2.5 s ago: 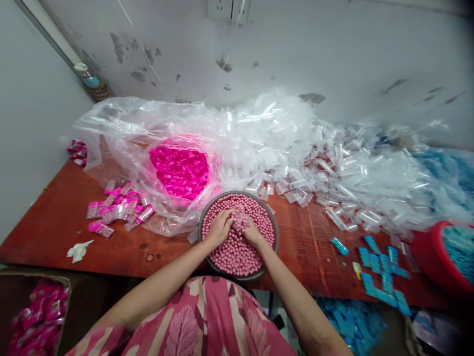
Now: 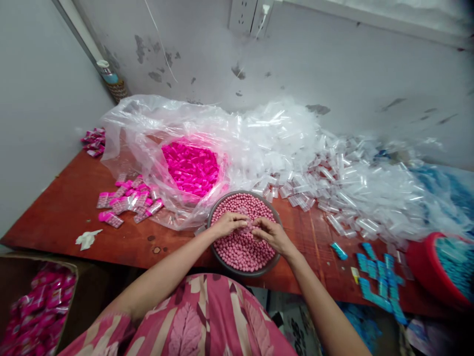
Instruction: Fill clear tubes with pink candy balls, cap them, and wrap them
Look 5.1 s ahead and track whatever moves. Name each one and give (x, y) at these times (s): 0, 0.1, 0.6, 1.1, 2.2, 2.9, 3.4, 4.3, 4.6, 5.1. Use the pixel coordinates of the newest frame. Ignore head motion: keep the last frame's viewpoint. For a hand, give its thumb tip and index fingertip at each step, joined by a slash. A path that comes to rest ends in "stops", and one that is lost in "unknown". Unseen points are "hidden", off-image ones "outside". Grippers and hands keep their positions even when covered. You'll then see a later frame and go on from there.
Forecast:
clear plastic tube: (249, 224) (246, 224) (210, 209) (182, 197) (199, 210) (187, 208) (168, 211) hidden hidden hidden
bright pink cap: hidden hidden hidden hidden (202, 203) (189, 196) (168, 198) hidden hidden hidden
clear plastic tube: hidden hidden (235, 224) (235, 224) (235, 224) (235, 224) (235, 224) (234, 219) (231, 218) (226, 219)
left hand: (247, 225)/(252, 222) (245, 222)/(249, 220) (208, 210)/(214, 209) (180, 199)/(185, 196) (203, 208)/(206, 214) (188, 200)/(192, 200) (166, 202)/(168, 203) (214, 219)/(219, 214) (228, 223)/(230, 210) (224, 219)/(231, 214)
right hand: (254, 231)/(253, 227) (257, 229)/(257, 228) (220, 182)/(218, 182) (197, 175)/(201, 172) (205, 208)/(212, 209) (189, 216)/(188, 189) (167, 222)/(171, 193) (233, 220)/(229, 218) (235, 222)/(232, 218) (233, 222)/(227, 214)

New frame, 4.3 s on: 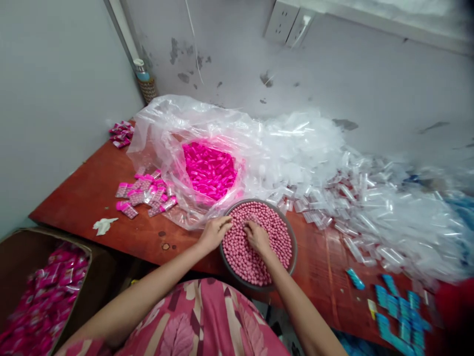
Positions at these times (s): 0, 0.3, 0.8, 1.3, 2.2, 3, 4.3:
clear plastic tube: (247, 226) (246, 225) (243, 226) (226, 215) (191, 186) (217, 209) (165, 192)
bright pink cap: hidden hidden hidden hidden hidden (223, 203) (168, 184)
left hand: (231, 224)/(236, 219) (244, 230)/(247, 217) (241, 226)/(248, 221) (222, 215)/(228, 212) (188, 183)/(193, 182) (219, 210)/(222, 214) (168, 190)/(167, 187)
right hand: (246, 227)/(243, 224) (250, 230)/(247, 225) (250, 230)/(244, 220) (243, 215)/(242, 212) (206, 169)/(209, 169) (224, 210)/(224, 206) (205, 216)/(207, 201)

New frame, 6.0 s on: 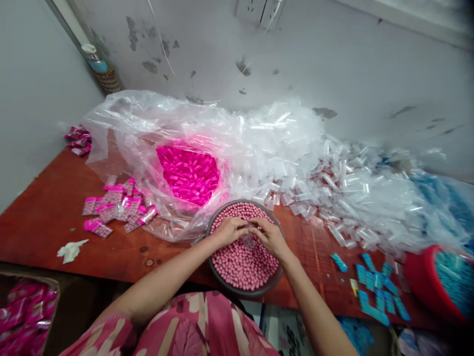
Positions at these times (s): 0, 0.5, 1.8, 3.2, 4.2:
clear plastic tube: (248, 227) hidden (194, 220) (138, 192) (172, 220)
bright pink cap: hidden hidden hidden (174, 164) (190, 211)
left hand: (251, 232)/(252, 231) (229, 226)/(236, 221) (199, 223)/(205, 217) (151, 197)/(156, 192) (187, 216)/(194, 216)
right hand: (251, 228)/(247, 219) (252, 229)/(247, 228) (215, 193)/(212, 192) (175, 168)/(178, 167) (195, 216)/(186, 208)

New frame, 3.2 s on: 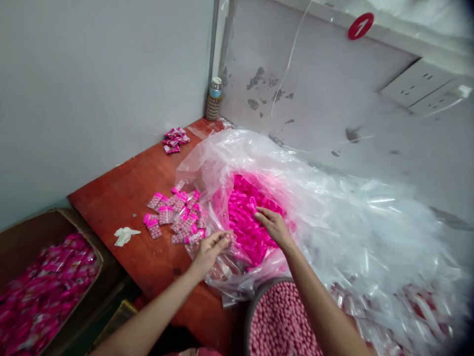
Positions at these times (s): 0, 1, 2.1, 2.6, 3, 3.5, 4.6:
clear plastic tube: (228, 237) (269, 300) (273, 322) (260, 315) (258, 313) (202, 234) (187, 228)
bright pink cap: (253, 206) (281, 300) (282, 313) (273, 318) (266, 292) (206, 223) (194, 222)
clear plastic tube: outside outside outside outside outside outside (303, 348)
left hand: (227, 240)/(231, 233) (276, 305)/(278, 304) (281, 328)/(280, 336) (266, 315)/(272, 308) (264, 301)/(265, 291) (203, 229)/(202, 232) (191, 227)/(189, 220)
right hand: (255, 213)/(253, 209) (287, 313)/(276, 291) (285, 335)/(281, 324) (277, 334)/(269, 302) (252, 315)/(266, 280) (245, 326)/(259, 292) (305, 351)/(301, 352)

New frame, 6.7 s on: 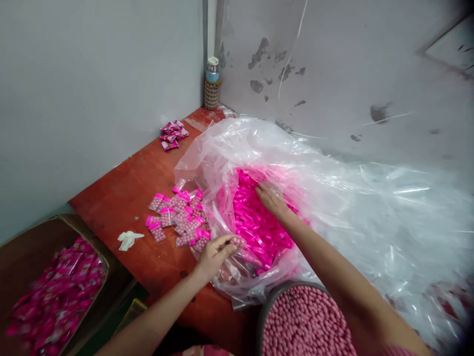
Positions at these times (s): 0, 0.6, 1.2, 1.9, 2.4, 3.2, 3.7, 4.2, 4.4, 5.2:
clear plastic tube: (236, 242) (274, 320) outside outside (242, 261) hidden hidden hidden hidden hidden
bright pink cap: hidden (271, 288) (301, 326) (273, 315) (229, 235) hidden hidden hidden hidden hidden
bunch of clear plastic tubes: hidden hidden hidden hidden hidden (411, 336) outside outside outside outside
left hand: (235, 245)/(239, 239) (264, 288)/(271, 279) (291, 329)/(292, 307) (264, 310)/(263, 292) (236, 253)/(229, 236) outside outside outside outside outside
right hand: (256, 193)/(252, 191) (272, 299)/(272, 292) outside/(334, 340) (287, 325)/(272, 310) (416, 349)/(411, 335) (406, 341)/(398, 328) outside outside outside outside/(427, 353)

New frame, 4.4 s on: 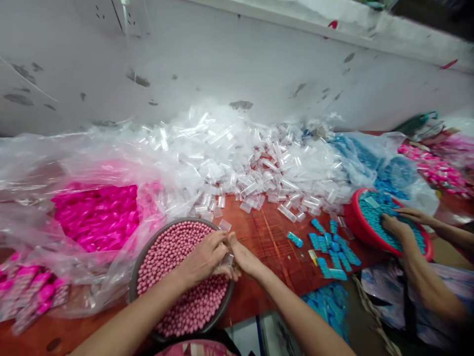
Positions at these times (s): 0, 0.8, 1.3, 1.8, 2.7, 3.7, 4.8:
bunch of clear plastic tubes: (224, 261) (217, 236) (223, 237) (186, 257) (142, 272) (161, 326) (172, 273)
clear plastic tube: hidden (250, 201) (239, 230) (226, 243) (191, 253) (174, 267) hidden
left hand: (231, 266)/(229, 252) (224, 242)/(221, 229) (228, 238)/(228, 231) (191, 261)/(190, 246) (157, 280)/(152, 255) unknown
right hand: (231, 233)/(223, 264) (252, 207)/(253, 201) (236, 236)/(233, 225) (229, 249)/(229, 237) (185, 255)/(194, 244) (155, 344)/(162, 297) (168, 282)/(177, 255)

